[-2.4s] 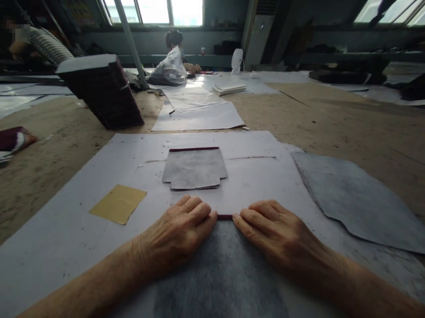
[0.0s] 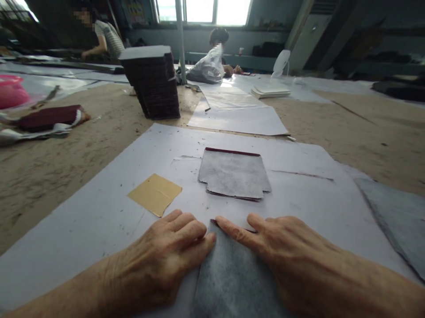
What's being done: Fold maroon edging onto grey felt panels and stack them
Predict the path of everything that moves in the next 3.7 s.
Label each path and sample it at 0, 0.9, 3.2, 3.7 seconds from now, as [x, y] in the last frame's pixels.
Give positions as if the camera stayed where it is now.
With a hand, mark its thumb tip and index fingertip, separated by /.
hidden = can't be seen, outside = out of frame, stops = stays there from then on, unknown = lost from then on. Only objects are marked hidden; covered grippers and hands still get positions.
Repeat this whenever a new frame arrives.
grey felt panel with maroon edging: [234, 276] [244, 286] [235, 175] [235, 175]
grey felt panel with maroon edging: [398, 221] [398, 221] [398, 221] outside
left hand: [195, 252]/[219, 241] [190, 245]/[221, 237] [244, 170]/[256, 154] outside
right hand: [277, 266]/[221, 220] [286, 248]/[284, 246] outside outside

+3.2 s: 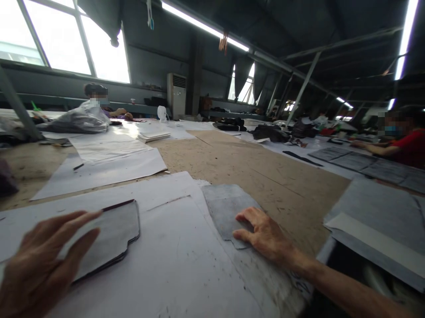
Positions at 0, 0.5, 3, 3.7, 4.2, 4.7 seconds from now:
grey felt panel with maroon edging: [229, 208] [230, 207] outside outside outside outside
left hand: [90, 234]/[98, 212] [213, 238]/[221, 226] outside/[112, 316] outside/[119, 310] outside/[118, 309] outside/[118, 309]
right hand: [238, 229]/[238, 221] [238, 216]/[243, 225] unknown

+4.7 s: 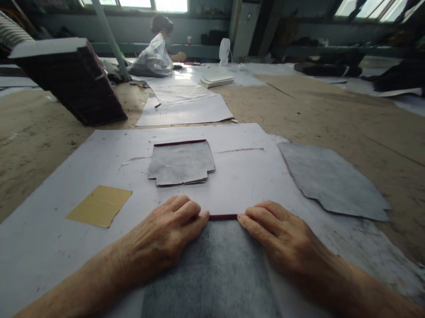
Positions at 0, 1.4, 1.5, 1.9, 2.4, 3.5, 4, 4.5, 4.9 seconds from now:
grey felt panel with maroon edging: [216, 269] [190, 268] [189, 268] [185, 263] [180, 260] [184, 259] [204, 268] [194, 234] [178, 165]
left hand: [192, 225]/[213, 217] [162, 221]/[187, 216] [164, 226]/[187, 216] [151, 224]/[174, 217] [138, 241]/[155, 240] [150, 243]/[178, 229] [149, 242]/[174, 236] [173, 222]/[176, 225] [125, 156]/[133, 164]
right hand: [255, 228]/[238, 221] [221, 226]/[196, 214] [219, 227]/[194, 213] [212, 227]/[184, 215] [212, 227]/[170, 214] [207, 238]/[197, 226] [275, 228]/[253, 227] [221, 206]/[222, 217] [195, 131]/[201, 136]

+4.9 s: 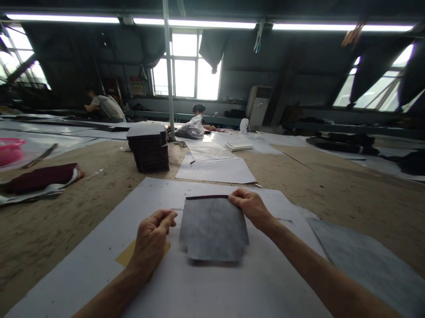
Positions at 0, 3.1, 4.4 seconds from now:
grey felt panel with maroon edging: [369, 263] outside outside
left hand: [176, 212]/[176, 218] [340, 254]/[333, 260] [239, 309]/[252, 303]
right hand: [229, 198]/[233, 202] outside outside/[267, 305]

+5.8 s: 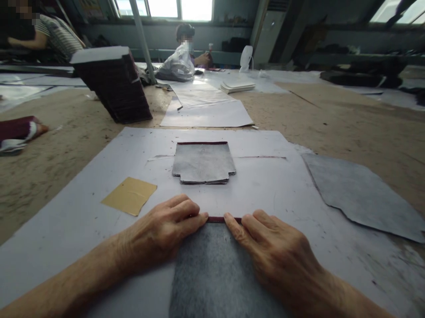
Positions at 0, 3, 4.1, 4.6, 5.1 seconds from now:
grey felt panel with maroon edging: [216, 269] [199, 240] [207, 160] [203, 164] [207, 160]
left hand: [191, 223]/[212, 217] [193, 217]/[188, 220] [187, 139]/[188, 144] [185, 141]/[185, 146] unknown

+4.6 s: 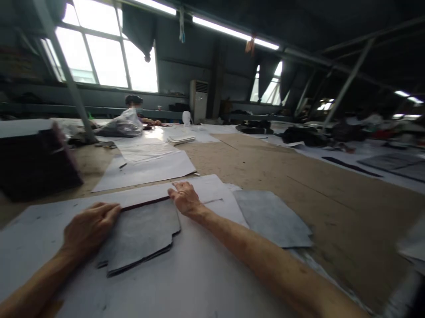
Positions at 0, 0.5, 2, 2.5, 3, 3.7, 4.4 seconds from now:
grey felt panel with maroon edging: [272, 217] [272, 217] hidden hidden outside outside outside
right hand: [172, 192]/[175, 188] [268, 232]/[271, 226] unknown

